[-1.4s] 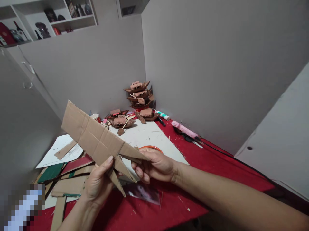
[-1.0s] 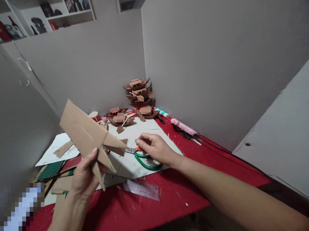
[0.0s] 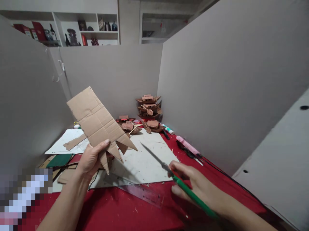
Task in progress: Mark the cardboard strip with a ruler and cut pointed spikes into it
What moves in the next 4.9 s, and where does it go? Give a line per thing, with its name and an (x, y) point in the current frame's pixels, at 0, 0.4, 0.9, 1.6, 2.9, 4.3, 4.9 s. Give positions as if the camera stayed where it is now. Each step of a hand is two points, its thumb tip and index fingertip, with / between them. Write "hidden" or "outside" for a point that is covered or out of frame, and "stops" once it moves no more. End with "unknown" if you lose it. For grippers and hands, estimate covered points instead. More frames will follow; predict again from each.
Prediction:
spiked cardboard strip: (98, 126) (98, 128) (96, 132) (95, 131) (105, 135) stops
green and orange scissors: (174, 175) (157, 191) (138, 185) (142, 185) (145, 181) (148, 174) (143, 168)
triangular cardboard offcut: (123, 147) (125, 144) (128, 142) (130, 144) (131, 146) (134, 148) (133, 148)
left hand: (111, 141)/(108, 132) (110, 142)/(110, 136) (110, 143)/(109, 141) (114, 144)/(112, 142) (113, 146)/(113, 141) (113, 148)/(113, 142) (114, 146)/(114, 141)
right hand: (168, 186)/(177, 182) (153, 203)/(164, 205) (136, 192)/(144, 198) (144, 187)/(143, 207) (140, 191)/(149, 194) (141, 187)/(151, 185) (146, 172)/(147, 165)

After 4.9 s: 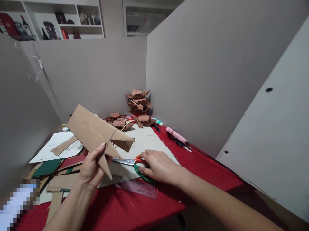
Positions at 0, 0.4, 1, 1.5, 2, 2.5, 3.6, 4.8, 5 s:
spiked cardboard strip: (96, 135) (105, 137) (108, 140) (118, 142) (111, 140) (117, 145) (87, 132) (75, 130) (80, 135)
green and orange scissors: (137, 164) (139, 164) (139, 164) (139, 164) (139, 164) (139, 164) (139, 164) (140, 160) (151, 172)
triangular cardboard offcut: (124, 145) (133, 150) (135, 154) (145, 152) (144, 152) hidden (152, 165) hidden hidden
left hand: (105, 146)/(103, 141) (112, 149)/(113, 143) (114, 153)/(115, 145) (118, 158)/(119, 154) (118, 154)/(118, 146) (120, 158)/(121, 153) (94, 145)/(94, 136) (89, 146)/(88, 136) (87, 150)/(89, 142)
right hand: (140, 167)/(140, 160) (126, 151)/(127, 154) (130, 155)/(129, 160) (144, 153)/(137, 148) (144, 142)/(133, 150) (149, 164)/(141, 158) (155, 168)/(160, 177) (144, 165)/(144, 161) (147, 183)/(151, 174)

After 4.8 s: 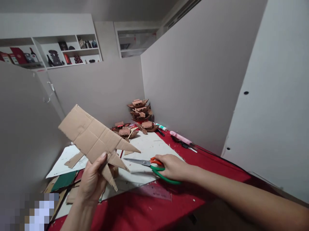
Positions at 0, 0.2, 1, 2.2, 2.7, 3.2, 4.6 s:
spiked cardboard strip: (94, 141) (98, 145) (109, 137) (110, 141) (110, 144) (115, 148) (120, 150)
green and orange scissors: (152, 165) (164, 174) (158, 169) (161, 178) (160, 179) (158, 176) (160, 174)
left hand: (108, 154)/(105, 146) (105, 158)/(105, 151) (115, 148)/(114, 142) (118, 151)/(117, 147) (116, 154)/(117, 148) (117, 158)/(119, 150) (119, 160)/(121, 154)
right hand: (156, 170)/(156, 166) (162, 185)/(164, 178) (156, 180)/(165, 179) (162, 193)/(171, 191) (155, 192)/(168, 190) (153, 190)/(165, 184) (156, 185)/(167, 181)

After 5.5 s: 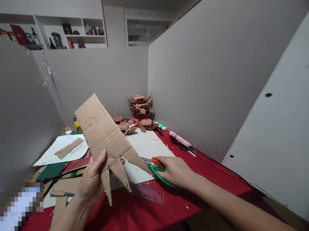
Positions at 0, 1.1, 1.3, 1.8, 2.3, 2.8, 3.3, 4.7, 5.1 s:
spiked cardboard strip: (106, 139) (128, 142) (128, 140) (125, 138) (136, 141) (148, 140) (153, 140) (111, 140) (112, 142)
green and orange scissors: (154, 165) (159, 153) (159, 153) (159, 153) (159, 153) (159, 153) (159, 153) (150, 152) (154, 146)
left hand: (108, 151)/(108, 144) (125, 157)/(121, 151) (127, 158)/(124, 154) (121, 154)/(117, 151) (123, 150)/(123, 151) (126, 142)/(130, 145) (128, 138)/(129, 141) (97, 166)/(94, 159) (100, 167)/(97, 159)
right hand: (156, 167)/(157, 166) (135, 152)/(135, 158) (136, 153)/(135, 159) (135, 158)/(130, 162) (137, 152)/(133, 156) (143, 144)/(136, 151) (146, 140)/(140, 148) (150, 156)/(147, 152) (148, 150)/(147, 145)

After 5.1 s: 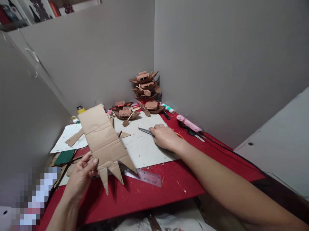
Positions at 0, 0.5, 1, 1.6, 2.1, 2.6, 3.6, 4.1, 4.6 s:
spiked cardboard strip: (104, 142) (82, 148) (113, 157) (136, 163) (136, 163) (136, 163) (136, 163) (141, 150) (140, 151)
green and orange scissors: (155, 134) (160, 137) (160, 137) (160, 137) (159, 135) (159, 135) (167, 130) stops
clear plastic ruler: (142, 176) (137, 176) (161, 168) (174, 154) (118, 159) (117, 155) (144, 143) (145, 137) (143, 133)
left hand: (99, 160)/(98, 151) (78, 165)/(71, 164) (106, 165)/(104, 154) (122, 162)/(120, 157) (113, 141)/(115, 145) (110, 148)/(113, 147) (125, 157)/(122, 153) (135, 157)/(131, 153) (121, 148)/(118, 148)
right hand: (149, 137)/(149, 132) (151, 179)/(144, 174) (185, 169)/(185, 170) (184, 151)/(180, 149) (168, 143)/(162, 134) (173, 144)/(167, 138) (154, 156)/(150, 143) (150, 147)/(146, 137) (152, 145)/(147, 133)

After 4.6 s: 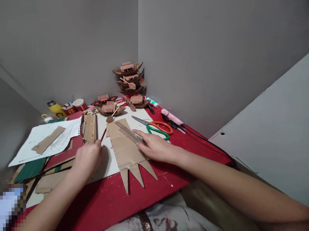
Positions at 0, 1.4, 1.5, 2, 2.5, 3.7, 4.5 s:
clear plastic ruler: (129, 133) (128, 147) (127, 148) (126, 143) (126, 145) (126, 147) (128, 157)
red pencil: (103, 137) (145, 127) (142, 129) (137, 133) stops
left hand: (105, 150)/(102, 150) (132, 154)/(134, 144) (132, 163)/(134, 148) (129, 159)/(131, 143) (129, 160)/(133, 144) (127, 161)/(132, 145) (129, 164)/(131, 143)
right hand: (139, 143)/(133, 130) (132, 124)/(128, 126) (132, 127)/(128, 127) (130, 135)/(127, 131) stops

